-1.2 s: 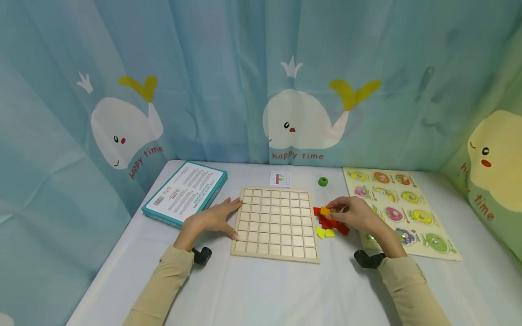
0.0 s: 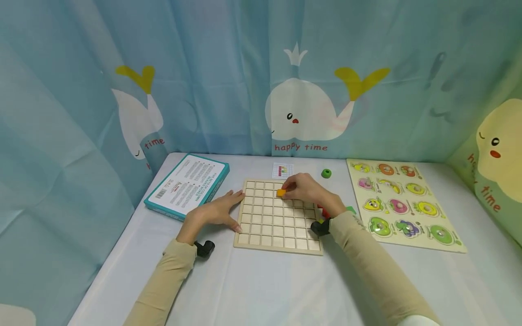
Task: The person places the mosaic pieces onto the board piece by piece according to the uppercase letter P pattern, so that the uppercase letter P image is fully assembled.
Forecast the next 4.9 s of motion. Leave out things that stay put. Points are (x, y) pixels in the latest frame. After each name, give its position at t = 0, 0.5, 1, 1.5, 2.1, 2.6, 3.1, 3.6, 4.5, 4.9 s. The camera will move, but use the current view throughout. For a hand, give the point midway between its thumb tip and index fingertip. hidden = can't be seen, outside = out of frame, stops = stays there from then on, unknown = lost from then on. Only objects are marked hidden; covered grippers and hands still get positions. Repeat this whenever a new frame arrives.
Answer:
red square tile: hidden hidden hidden hidden (321, 204) (322, 203) (322, 202) (305, 196) (277, 191) (269, 191)
right hand: (292, 194) (289, 195) (300, 194) (325, 200) (331, 204) (332, 204) (331, 199) (316, 193) (289, 188) (280, 189)

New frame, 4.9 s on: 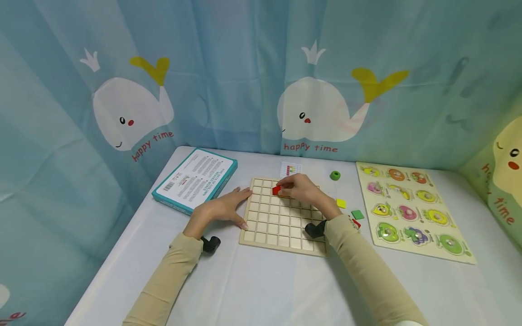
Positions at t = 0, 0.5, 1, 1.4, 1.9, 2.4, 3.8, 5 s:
red square tile: hidden hidden hidden hidden hidden (333, 214) (335, 208) (313, 199)
right hand: (288, 189) (287, 191) (298, 192) (316, 195) (331, 198) (341, 207) (345, 209) (326, 199)

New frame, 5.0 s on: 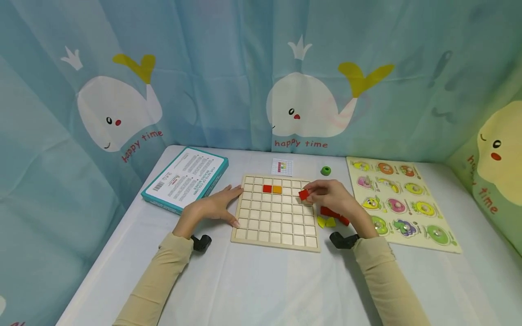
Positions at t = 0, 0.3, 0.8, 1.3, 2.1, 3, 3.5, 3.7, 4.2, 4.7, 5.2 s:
red square tile: (303, 195) (296, 192) (280, 191) (270, 193) (266, 196) stops
red square tile: (325, 211) (325, 211) hidden hidden hidden hidden hidden hidden (324, 210) (324, 208) (316, 204)
right hand: (316, 195) (310, 194) (293, 191) (281, 194) (277, 197) (294, 196) (314, 202) (322, 204) (333, 208) (332, 209) (325, 202)

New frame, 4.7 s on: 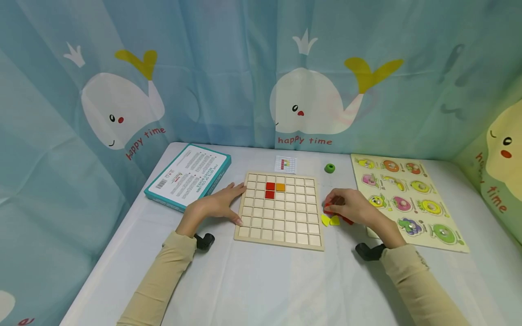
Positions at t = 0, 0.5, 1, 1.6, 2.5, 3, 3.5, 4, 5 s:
red square tile: (328, 206) (320, 203) (301, 198) (285, 198) (269, 202) stops
right hand: (336, 208) (329, 200) (313, 199) (296, 198) (279, 202) (281, 204) (296, 204) (324, 206) (349, 212)

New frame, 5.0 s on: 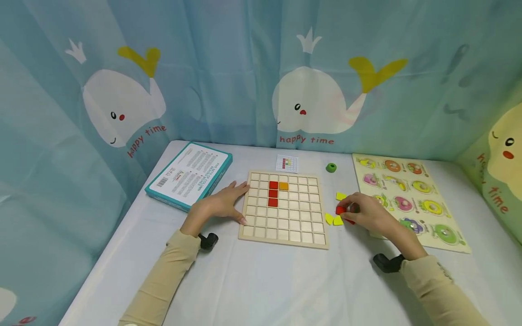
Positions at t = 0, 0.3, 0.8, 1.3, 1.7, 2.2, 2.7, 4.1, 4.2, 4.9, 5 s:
red square tile: (340, 210) (341, 210) (329, 210) (308, 205) (296, 206) (281, 207) (274, 211) stops
right hand: (350, 212) (352, 212) (340, 209) (322, 206) (309, 207) (294, 209) (286, 212) (325, 207) (329, 208) (351, 214) (353, 214)

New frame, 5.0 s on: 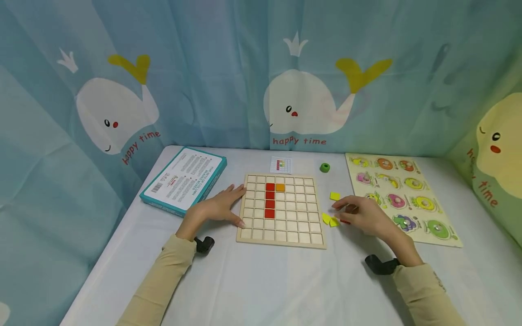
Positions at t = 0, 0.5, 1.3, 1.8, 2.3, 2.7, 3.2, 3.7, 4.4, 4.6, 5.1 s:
red square tile: (345, 220) (345, 219) (346, 217) (344, 211) (338, 207) (332, 210) (318, 209) (300, 207) (277, 217) (272, 220) (268, 223)
right hand: (347, 213) (355, 215) (356, 219) (355, 210) (352, 206) (346, 210) (332, 208) (313, 206) (291, 217) (285, 220) (281, 225)

